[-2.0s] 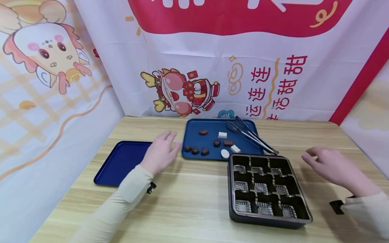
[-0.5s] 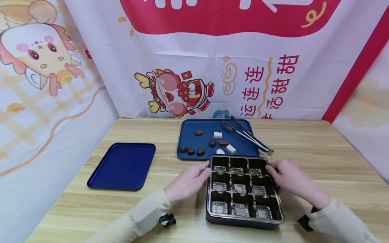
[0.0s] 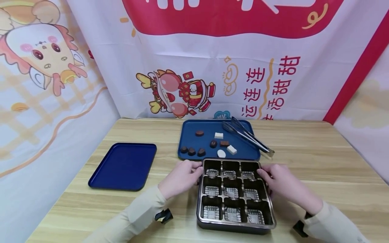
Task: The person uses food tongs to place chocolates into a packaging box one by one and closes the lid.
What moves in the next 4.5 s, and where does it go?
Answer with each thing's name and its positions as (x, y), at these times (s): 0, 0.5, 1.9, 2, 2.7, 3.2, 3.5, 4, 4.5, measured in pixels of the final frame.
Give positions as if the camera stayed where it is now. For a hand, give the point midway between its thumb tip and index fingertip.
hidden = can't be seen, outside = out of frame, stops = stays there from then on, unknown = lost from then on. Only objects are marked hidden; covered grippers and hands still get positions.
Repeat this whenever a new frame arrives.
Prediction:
dark nine-compartment chocolate box: (233, 194) (226, 196) stops
metal food tongs: (247, 136) (247, 136) (247, 136) (247, 136) (248, 137) (248, 137) (248, 137) (252, 137) (255, 136)
left hand: (201, 165) (194, 169) (196, 158) stops
right hand: (256, 174) (248, 176) (267, 137) (263, 135) (252, 142) stops

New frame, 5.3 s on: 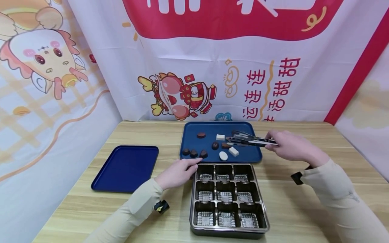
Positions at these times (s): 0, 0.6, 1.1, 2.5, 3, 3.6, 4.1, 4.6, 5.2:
metal food tongs: (262, 141) (263, 149) (262, 148) (261, 149) (261, 150) (262, 146) (262, 143) (260, 148) (243, 165)
white rectangular chocolate: (233, 152) (233, 152) (233, 151) (233, 151) (234, 150) (232, 146) (231, 143) (222, 149) (207, 171)
right hand: (262, 144) (263, 152) (257, 149) (258, 156) (259, 154) (259, 151) (259, 148) (251, 152) (239, 169)

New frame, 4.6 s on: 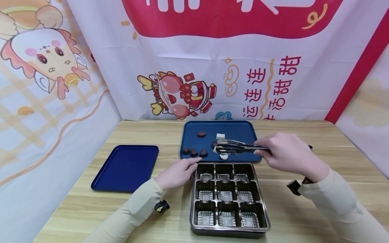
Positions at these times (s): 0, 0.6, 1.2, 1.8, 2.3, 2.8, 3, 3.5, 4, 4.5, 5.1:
metal food tongs: (260, 147) (243, 164) (235, 164) (236, 161) (255, 148) (255, 152) (255, 152) (257, 152) (263, 149) (262, 148) (256, 151)
white rectangular chocolate: (222, 148) (207, 170) (206, 174) (207, 177) stops
white oval chocolate: (224, 156) (224, 156) (224, 156) (224, 156) (224, 156) (224, 156) (225, 155) (228, 155) (233, 150) (221, 155) (225, 152)
right hand: (251, 152) (239, 169) (232, 169) (233, 167) (252, 154) (249, 156) (249, 157) (251, 157) (257, 155) (257, 154) (251, 156)

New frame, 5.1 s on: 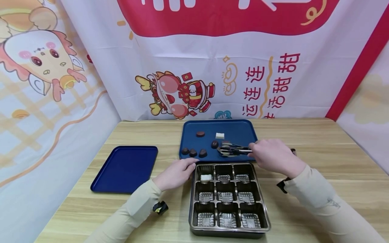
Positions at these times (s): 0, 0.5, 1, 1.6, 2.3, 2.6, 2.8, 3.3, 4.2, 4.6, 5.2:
metal food tongs: (254, 151) (254, 150) (255, 150) (258, 146) (255, 151) (255, 150) (256, 149) (261, 143) (270, 145) (266, 158) (257, 160)
white oval chocolate: (224, 152) (226, 150) (225, 150) (226, 151) (226, 150) (226, 150) (226, 149) (228, 143) (228, 147) (224, 165) (223, 173)
right hand: (249, 155) (249, 153) (250, 156) (251, 152) (248, 156) (247, 155) (246, 153) (250, 145) (257, 147) (253, 159) (249, 166)

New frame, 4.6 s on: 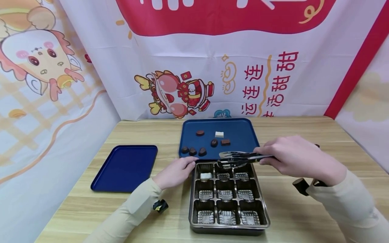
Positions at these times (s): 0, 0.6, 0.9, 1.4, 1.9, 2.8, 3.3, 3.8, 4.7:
metal food tongs: (266, 155) (257, 158) (254, 157) (253, 158) (255, 156) (253, 127) (251, 128) (247, 129) (245, 130)
white oval chocolate: (224, 163) (223, 171) (223, 174) (222, 174) stops
right hand: (254, 157) (250, 164) (246, 165) (245, 165) (244, 162) (244, 132) (240, 130) (237, 130) (236, 133)

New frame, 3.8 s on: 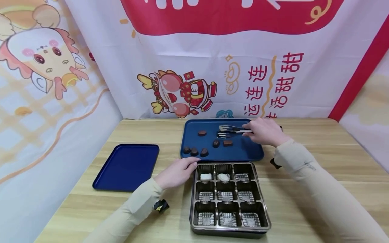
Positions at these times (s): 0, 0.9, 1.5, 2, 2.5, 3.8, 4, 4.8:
metal food tongs: (249, 130) (247, 131) (252, 133) (253, 134) (258, 131) (288, 153) (288, 158) (283, 163)
white ridged rectangular chocolate: (222, 134) (223, 134) (226, 135) (227, 135) (229, 132) (244, 156) (243, 162) (240, 168)
right hand: (240, 131) (238, 134) (243, 137) (244, 135) (250, 137) (275, 156) (274, 161) (272, 168)

